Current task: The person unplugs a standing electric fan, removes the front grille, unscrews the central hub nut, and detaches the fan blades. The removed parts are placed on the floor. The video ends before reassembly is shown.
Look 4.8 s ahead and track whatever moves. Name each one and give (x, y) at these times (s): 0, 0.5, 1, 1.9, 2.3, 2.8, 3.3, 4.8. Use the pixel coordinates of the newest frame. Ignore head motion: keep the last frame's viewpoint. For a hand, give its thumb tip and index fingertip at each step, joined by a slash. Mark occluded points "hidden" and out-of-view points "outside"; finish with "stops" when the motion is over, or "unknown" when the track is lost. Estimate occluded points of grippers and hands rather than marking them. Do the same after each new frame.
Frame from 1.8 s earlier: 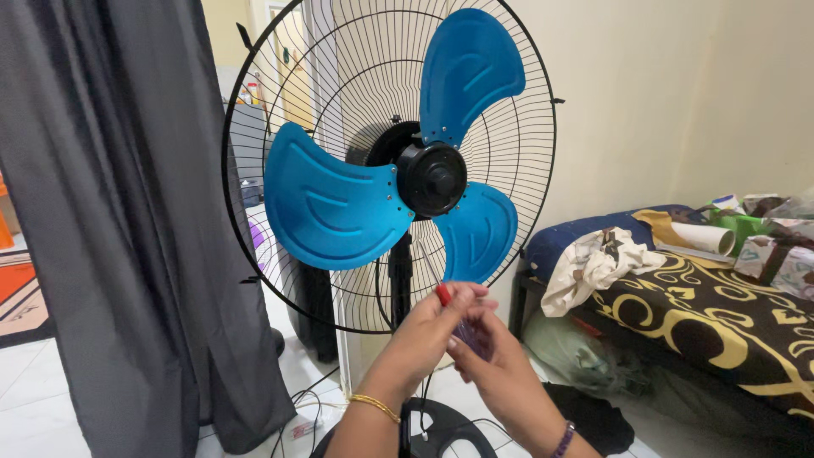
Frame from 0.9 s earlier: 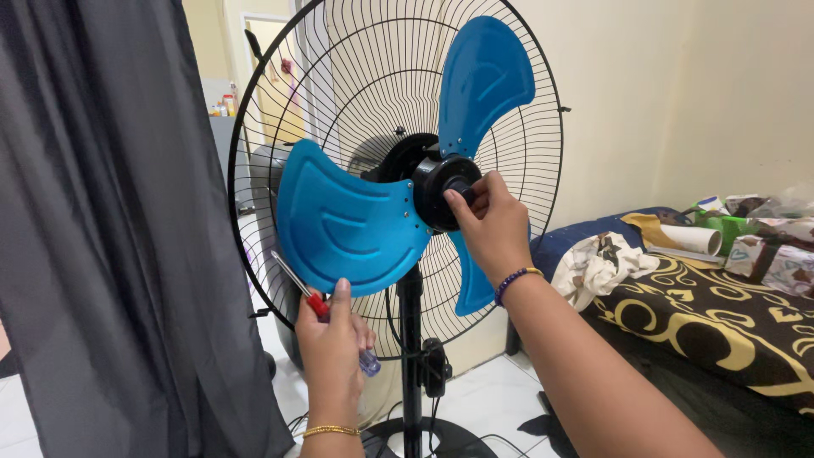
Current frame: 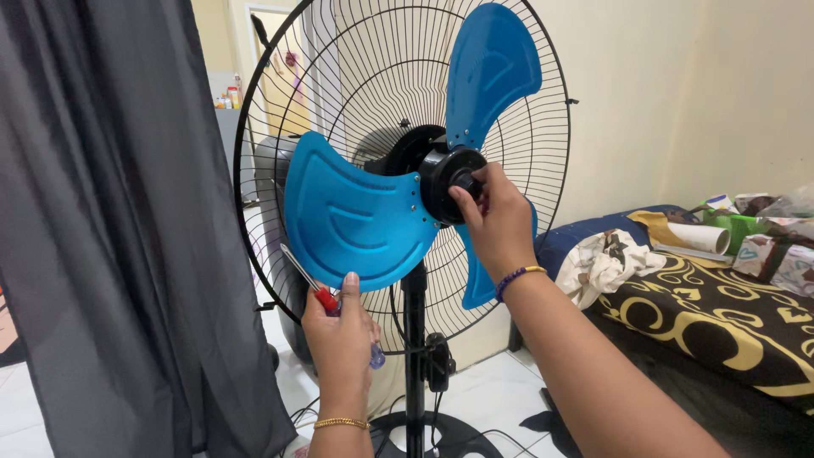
screwdriver with red and clear purple handle: (328, 302) (330, 304) (334, 302) (347, 306) (342, 305) stops
left hand: (353, 275)/(351, 281) (355, 277)/(352, 280) (358, 275)/(357, 283) (370, 277)/(371, 275) (364, 276)/(366, 280) (367, 273)/(369, 278) (364, 275)/(366, 277) (363, 271)/(362, 281)
right hand: (451, 189)/(478, 177) (456, 194)/(476, 182) (463, 191)/(488, 189) (472, 176)/(491, 210) (470, 185)/(492, 197) (474, 178)/(494, 199) (469, 188)/(495, 199) (471, 192)/(496, 197)

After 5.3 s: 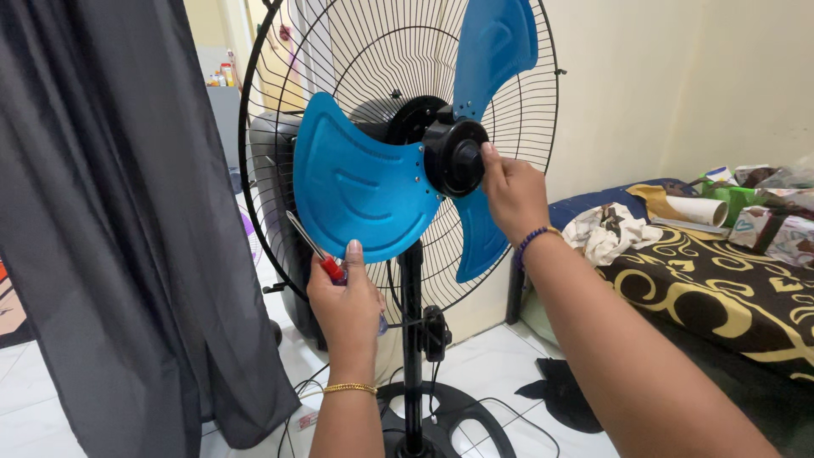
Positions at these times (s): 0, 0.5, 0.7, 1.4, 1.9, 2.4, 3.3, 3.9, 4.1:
right hand: (485, 145)/(488, 179) (471, 160)/(486, 169) (471, 169)/(485, 144) (475, 180)/(472, 148) (483, 185)/(477, 144) (475, 179)/(475, 144) (472, 167)/(490, 153) (471, 177)/(485, 143) (469, 173)/(479, 150)

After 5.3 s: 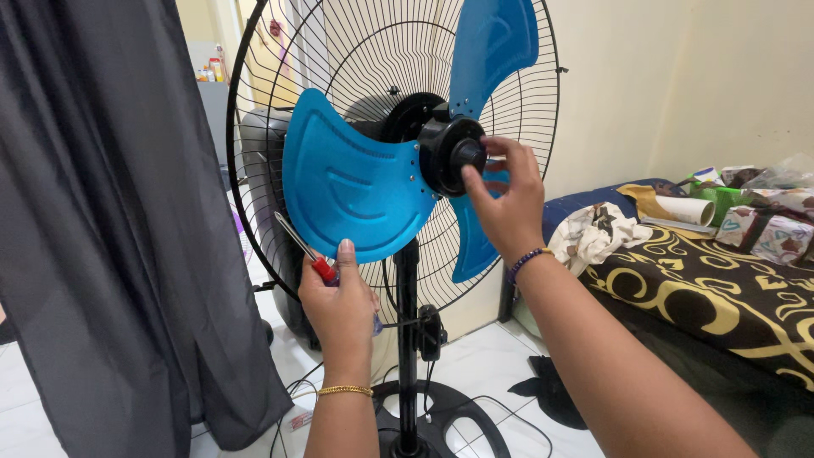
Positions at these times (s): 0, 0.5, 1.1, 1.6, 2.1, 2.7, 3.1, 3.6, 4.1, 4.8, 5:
screwdriver with red and clear purple handle: (324, 270) (324, 270) (323, 270) (322, 272) (323, 271) (322, 272) (322, 272) (324, 273) (329, 281) (484, 328) (572, 384)
black hub nut: (468, 155) (469, 156) (468, 156) (468, 156) (470, 157) (470, 158) (470, 156) (495, 162) (510, 180) (617, 263) (695, 356)
blue three-blade fan propeller: (452, 155) (451, 156) (450, 156) (450, 156) (452, 157) (450, 158) (450, 155) (450, 157) (444, 155) (422, 148) (422, 148)
left hand: (346, 241)/(347, 247) (346, 242)/(347, 244) (345, 241)/(346, 244) (343, 241)/(347, 250) (345, 242)/(346, 245) (345, 243)/(346, 253) (345, 242)/(346, 248) (347, 244)/(347, 259) (346, 249)/(347, 257) (509, 302)/(505, 301) (601, 374)/(604, 371)
right hand: (467, 168)/(481, 145) (471, 162)/(485, 153) (467, 174)/(479, 142) (465, 167)/(484, 157) (468, 162)/(483, 156) (464, 167)/(481, 161) (467, 173)/(482, 152) (511, 171)/(504, 165) (530, 191)/(515, 189) (645, 283)/(625, 274) (719, 375)/(703, 359)

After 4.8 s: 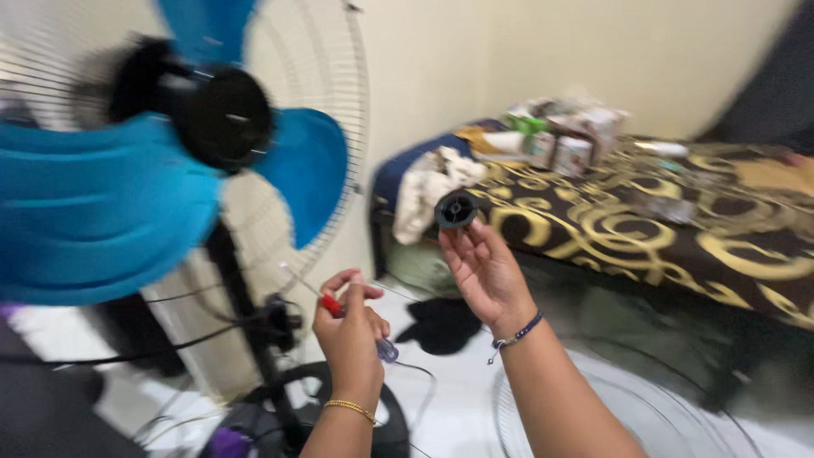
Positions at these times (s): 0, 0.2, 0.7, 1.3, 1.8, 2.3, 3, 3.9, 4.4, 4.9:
screwdriver with red and clear purple handle: (336, 309) (436, 335) (530, 422) (512, 419) (496, 414) (492, 387) (177, 266) (25, 324) (42, 337) (28, 343)
black hub nut: (455, 210) (535, 276) (665, 426) outside outside hidden hidden hidden hidden hidden
blue three-blade fan propeller: (221, 118) (221, 118) (221, 118) (221, 118) (221, 118) (221, 118) (221, 118) (231, 134) stops
left hand: (356, 276)/(356, 274) (459, 318)/(463, 313) (552, 409)/(557, 407) (533, 414)/(535, 414) (517, 409)/(518, 408) (513, 375)/(516, 375) (222, 239)/(234, 220) (67, 294)/outside (80, 290)/(68, 292) (73, 288)/(55, 297)
right hand: (480, 224)/(464, 218) (552, 288)/(541, 277) (680, 432)/(674, 426) outside outside (634, 415)/(628, 404) (387, 254)/(370, 243) (241, 132)/(242, 107) (233, 138)/(228, 109) (236, 140)/(237, 108)

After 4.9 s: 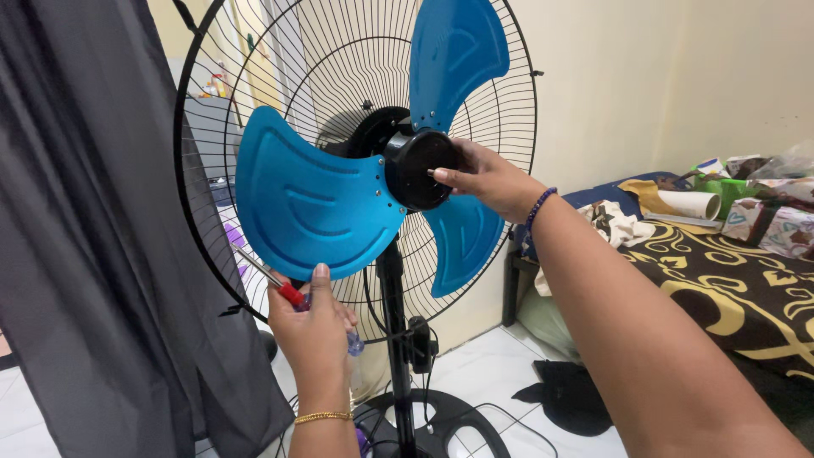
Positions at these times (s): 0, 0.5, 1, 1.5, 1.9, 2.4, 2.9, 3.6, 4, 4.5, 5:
screwdriver with red and clear purple handle: (294, 298) (305, 300) (315, 297) (314, 297) (320, 296) (322, 302) (332, 305) (336, 303) (318, 308) (340, 305) (339, 302)
blue three-blade fan propeller: (421, 169) (427, 170) (437, 168) (440, 172) (442, 171) (440, 168) (445, 170) (442, 162) (441, 164) (437, 170) (459, 178)
left hand: (323, 267)/(311, 270) (335, 271)/(322, 275) (344, 267)/(329, 271) (343, 268)/(331, 264) (349, 264)/(337, 263) (349, 271)/(338, 268) (358, 274)/(345, 271) (363, 271)/(343, 259) (344, 278)/(300, 253) (360, 272)/(364, 271) (357, 264)/(364, 262)
right hand: (437, 174)/(435, 147) (441, 175)/(433, 149) (446, 172)/(438, 146) (447, 175)/(444, 149) (452, 173)/(445, 149) (452, 172)/(446, 144) (455, 175)/(447, 149) (415, 175)/(460, 126) (419, 185)/(461, 121) (442, 160)/(457, 141) (466, 177)/(458, 164)

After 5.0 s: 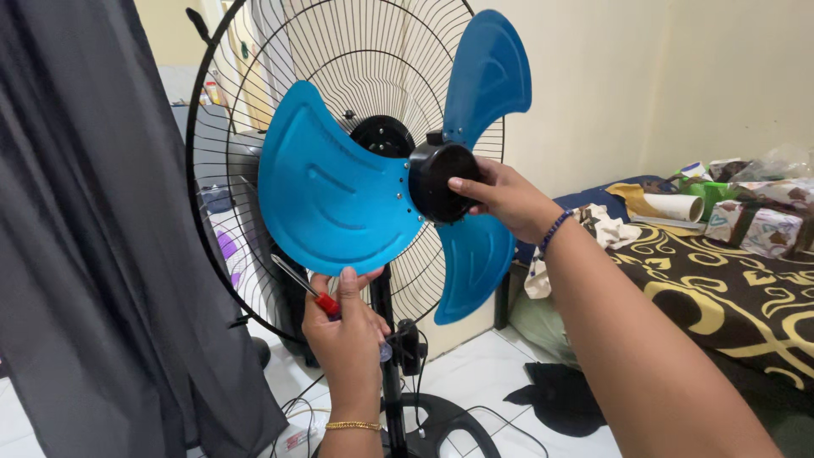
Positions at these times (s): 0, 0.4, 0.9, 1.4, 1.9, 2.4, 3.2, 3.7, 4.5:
screwdriver with red and clear purple handle: (328, 305) (361, 308) (518, 357) (621, 419) outside outside (583, 420) (476, 336) (247, 306)
blue three-blade fan propeller: (444, 182) (510, 203) (693, 291) (807, 393) outside outside outside outside hidden
left hand: (346, 267)/(352, 265) (382, 273)/(393, 273) (543, 332)/(550, 329) (650, 401)/(649, 404) (634, 445)/(627, 452) (649, 454)/outside (603, 403)/(609, 409) (484, 303)/(503, 307) (281, 278)/(289, 275)
right hand: (453, 182)/(446, 169) (536, 215)/(520, 187) outside outside outside outside outside (655, 398)/(636, 399) (435, 302)/(423, 289)

